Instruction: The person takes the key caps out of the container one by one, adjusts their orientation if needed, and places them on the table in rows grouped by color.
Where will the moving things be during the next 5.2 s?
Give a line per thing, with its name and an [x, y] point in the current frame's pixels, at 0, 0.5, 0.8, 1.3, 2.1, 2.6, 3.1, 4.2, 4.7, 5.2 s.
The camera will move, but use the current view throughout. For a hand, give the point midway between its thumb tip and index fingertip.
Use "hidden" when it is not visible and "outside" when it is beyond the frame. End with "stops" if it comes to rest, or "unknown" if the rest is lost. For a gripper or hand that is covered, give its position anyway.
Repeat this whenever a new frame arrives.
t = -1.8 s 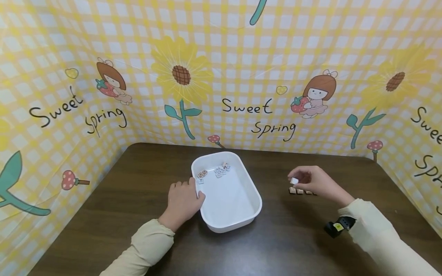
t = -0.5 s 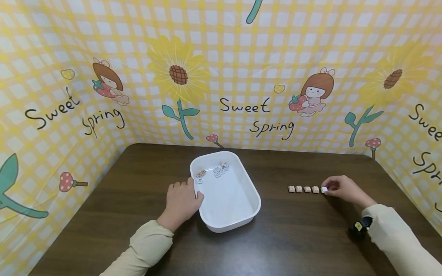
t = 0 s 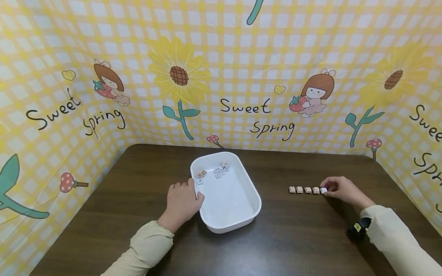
beige keycap: [203, 173] [203, 173] [203, 173] [203, 173] [203, 173] [204, 175] [205, 171] [221, 174] [244, 173] [277, 174]
right hand: [313, 191] [316, 182] [298, 164] [223, 154] [195, 171] [197, 176] [198, 173] [213, 176] [233, 176] [267, 176]

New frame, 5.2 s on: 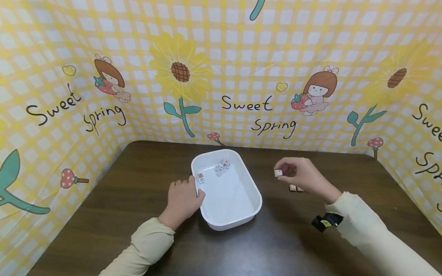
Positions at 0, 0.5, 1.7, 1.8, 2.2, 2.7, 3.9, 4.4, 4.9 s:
white keycap: [324, 189] [324, 189] [324, 189] [324, 189] [324, 189] [324, 189] [324, 188] [312, 189] [293, 199]
beige keycap: [278, 172] [319, 175] [332, 188] [332, 188] [332, 188] [333, 188] hidden hidden [333, 189]
right hand: [268, 174] [308, 175] [321, 190] [322, 190] [321, 190] [322, 190] [316, 189] [305, 191] [287, 199]

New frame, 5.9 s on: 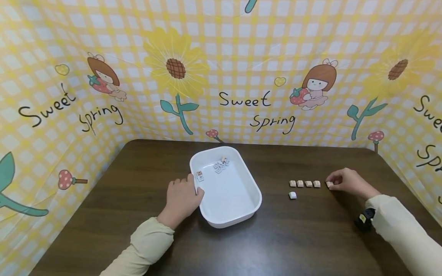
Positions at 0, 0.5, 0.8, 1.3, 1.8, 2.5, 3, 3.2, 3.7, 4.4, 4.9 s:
white keycap: [200, 178] [200, 178] [200, 178] [200, 178] [200, 178] [205, 172] [221, 160] [232, 162] [264, 173] [302, 192] [300, 195]
right hand: [318, 185] [315, 184] [311, 163] [209, 155] [193, 176] [197, 172] [212, 163] [224, 165] [255, 175] [294, 192] [291, 194]

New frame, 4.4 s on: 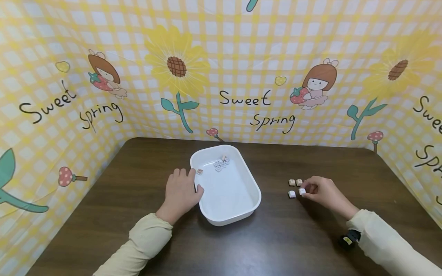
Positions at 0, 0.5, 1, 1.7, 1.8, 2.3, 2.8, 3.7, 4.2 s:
beige keycap: [200, 171] [200, 171] [200, 171] [200, 171] [200, 171] [200, 171] [198, 171] [235, 155] [272, 156]
right hand: [293, 191] [291, 193] [291, 193] [241, 149] [223, 149] [190, 167] [190, 170] [225, 156] [260, 157]

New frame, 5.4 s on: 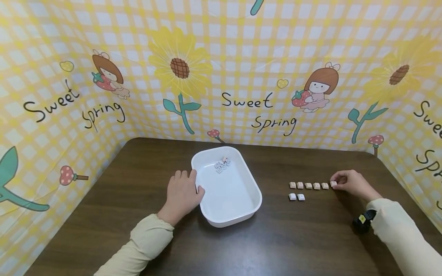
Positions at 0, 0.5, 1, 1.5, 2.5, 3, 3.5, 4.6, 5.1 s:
beige keycap: [227, 159] [227, 159] [227, 159] [227, 159] [227, 159] [226, 161] [225, 162] [222, 165] [235, 168]
right hand: [321, 184] [321, 186] [322, 187] [324, 170] [215, 153] [215, 156] [215, 163] [213, 165] [225, 171]

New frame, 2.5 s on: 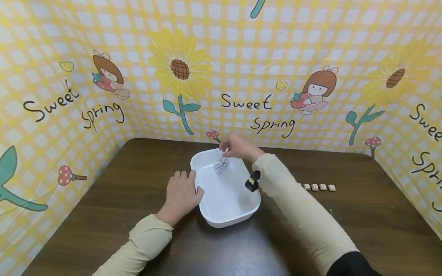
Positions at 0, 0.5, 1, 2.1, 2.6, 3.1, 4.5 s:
beige keycap: [226, 161] [225, 162] [224, 163] [221, 165] [235, 168] [271, 168] [341, 186]
right hand: [215, 153] [214, 157] [214, 164] [212, 165] [225, 172] [259, 170] [329, 187]

